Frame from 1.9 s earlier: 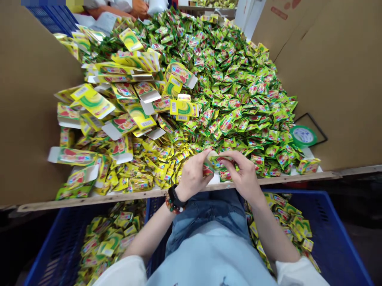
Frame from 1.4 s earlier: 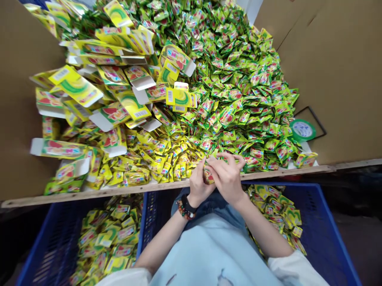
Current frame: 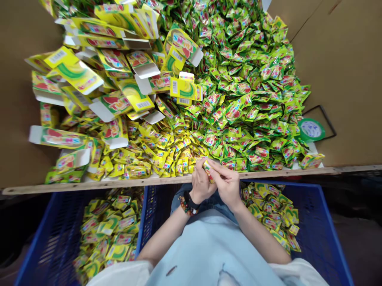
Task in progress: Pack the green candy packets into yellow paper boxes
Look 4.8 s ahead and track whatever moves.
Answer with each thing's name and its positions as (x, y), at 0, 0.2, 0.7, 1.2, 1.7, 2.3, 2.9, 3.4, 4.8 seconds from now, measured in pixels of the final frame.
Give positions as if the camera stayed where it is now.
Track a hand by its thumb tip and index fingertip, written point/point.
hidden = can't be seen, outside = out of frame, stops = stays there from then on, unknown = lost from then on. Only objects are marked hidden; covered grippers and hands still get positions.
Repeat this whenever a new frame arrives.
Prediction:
yellow paper candy box: hidden hidden hidden hidden hidden (202, 149) (215, 171) (220, 176) (215, 173)
small bunch of green candy packets: hidden hidden hidden (203, 166) (211, 168) (245, 154) (231, 162) hidden hidden
left hand: (215, 174)/(206, 159) (212, 174)/(206, 159) (189, 167)/(184, 166) (191, 168)/(192, 169) (199, 161)/(200, 157) (181, 155)/(187, 157) (213, 183)/(214, 159) (224, 179)/(220, 166) (220, 176)/(216, 161)
right hand: (210, 172)/(206, 161) (205, 175)/(201, 164) (239, 172)/(234, 166) (214, 169)/(212, 170) (216, 167)/(216, 162) (247, 155)/(251, 152) (234, 160)/(231, 160) (230, 167)/(218, 164) (217, 170)/(213, 161)

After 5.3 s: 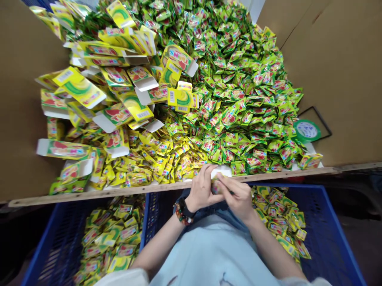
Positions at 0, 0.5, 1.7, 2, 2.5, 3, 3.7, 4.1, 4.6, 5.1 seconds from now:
yellow paper candy box: (180, 97) (180, 97) (177, 95) (202, 134) (212, 173) (215, 174) (214, 176) (213, 176) hidden hidden
small bunch of green candy packets: hidden (208, 148) (235, 161) (244, 150) (224, 164) (216, 162) hidden hidden hidden hidden
left hand: (221, 185)/(215, 166) (184, 149)/(185, 150) (179, 105)/(185, 91) (202, 141)/(201, 137) (217, 180)/(213, 163) (220, 178)/(216, 164) (220, 181)/(212, 163) (220, 181)/(212, 163) (207, 168)/(204, 153) (191, 145)/(192, 137)
right hand: (227, 184)/(219, 175) (208, 154)/(207, 142) (233, 159)/(235, 155) (245, 156)/(249, 152) (228, 166)/(223, 164) (220, 167)/(213, 161) (213, 175)/(210, 165) (215, 172)/(211, 163) (245, 187)/(240, 183) (200, 145)/(192, 137)

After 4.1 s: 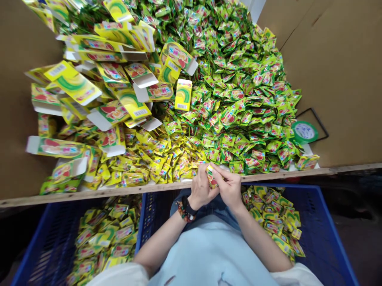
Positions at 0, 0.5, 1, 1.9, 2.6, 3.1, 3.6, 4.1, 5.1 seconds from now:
yellow paper candy box: (183, 95) (183, 95) (183, 95) (183, 95) (184, 92) (213, 131) (213, 172) (221, 178) (211, 180)
small bunch of green candy packets: hidden hidden (191, 142) (207, 152) (226, 156) (242, 151) (228, 163) (225, 164) hidden
left hand: (218, 181)/(210, 163) (206, 168)/(202, 154) (189, 145)/(190, 137) (198, 146)/(198, 147) (189, 103)/(184, 97) (204, 133)/(198, 115) (213, 167)/(205, 171) (216, 183)/(216, 164) (217, 184)/(208, 164)
right hand: (213, 173)/(209, 163) (243, 188)/(238, 184) (199, 145)/(190, 137) (214, 151)/(214, 150) (232, 153)/(231, 153) (247, 150)/(245, 148) (235, 161)/(231, 161) (227, 166)/(225, 156) (210, 176)/(206, 163)

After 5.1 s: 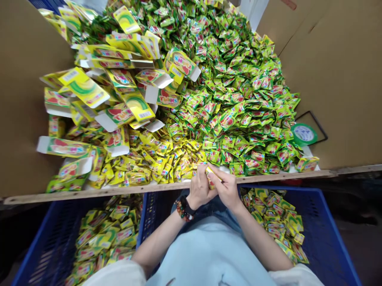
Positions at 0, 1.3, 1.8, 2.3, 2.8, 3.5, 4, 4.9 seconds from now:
yellow paper candy box: hidden hidden hidden hidden hidden (174, 147) (195, 165) (207, 174)
small bunch of green candy packets: hidden (215, 161) (214, 165) (208, 161) (219, 163) (225, 161) (209, 160) hidden
left hand: (218, 184)/(208, 164) (196, 147)/(201, 145) (197, 148)/(204, 147) (191, 157)/(202, 145) (170, 144)/(172, 142) (185, 152)/(178, 137) (194, 169)/(193, 157) unknown
right hand: (210, 175)/(206, 163) (220, 165)/(210, 161) (216, 166)/(211, 162) (213, 161)/(208, 158) (221, 162)/(221, 157) (229, 162)/(229, 156) (214, 161)/(208, 158) (211, 174)/(207, 159)

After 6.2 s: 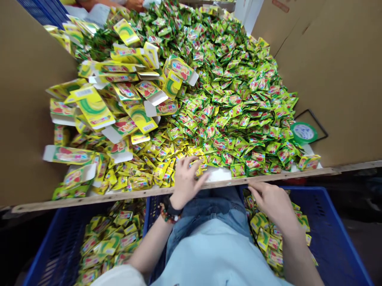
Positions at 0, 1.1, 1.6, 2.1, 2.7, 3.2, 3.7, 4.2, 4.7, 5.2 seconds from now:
yellow paper candy box: (140, 137) (134, 140) (202, 160) (211, 170) (215, 176) (211, 176) (212, 180) hidden hidden hidden
small bunch of green candy packets: hidden (219, 165) (210, 160) (218, 165) hidden hidden hidden hidden hidden hidden
small bunch of green candy packets: hidden hidden hidden hidden hidden hidden hidden (230, 143) (211, 164) (230, 159)
left hand: (210, 175)/(206, 161) (134, 147)/(139, 141) (197, 162)/(210, 153) (211, 177)/(211, 160) (219, 183)/(212, 168) (221, 182)/(211, 164) (221, 187)/(212, 167) (195, 169)/(193, 168) (206, 166)/(205, 162) (186, 146)/(199, 134)
right hand: (244, 185)/(237, 179) (220, 166)/(221, 161) (216, 167)/(205, 165) (224, 164)/(215, 163) (218, 171)/(219, 155) (211, 172)/(208, 164) (220, 183)/(215, 174) (226, 145)/(225, 137) (211, 165)/(213, 163) (230, 161)/(230, 157)

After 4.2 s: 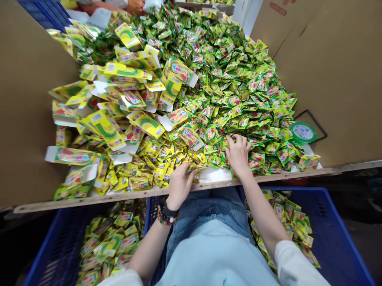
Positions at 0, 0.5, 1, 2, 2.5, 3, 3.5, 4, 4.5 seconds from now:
yellow paper candy box: (192, 137) (192, 137) (191, 139) (213, 178) (213, 178) (230, 194) hidden hidden hidden
small bunch of green candy packets: (230, 143) (211, 164) (230, 159) hidden hidden hidden hidden hidden hidden
small bunch of green candy packets: hidden hidden hidden hidden hidden hidden (211, 155) (210, 161) (231, 161)
left hand: (195, 169)/(193, 168) (206, 166)/(205, 162) (186, 146)/(199, 134) (219, 181)/(211, 166) (220, 183)/(211, 165) (221, 188)/(214, 165) (202, 161)/(205, 159) (207, 156)/(209, 157) (182, 128)/(176, 129)
right hand: (226, 145)/(225, 137) (211, 165)/(213, 163) (229, 161)/(229, 157) (217, 176)/(210, 165) (214, 175)/(210, 166) (232, 187)/(224, 180) (213, 161)/(208, 159) (215, 158)/(214, 160) (229, 160)/(233, 159)

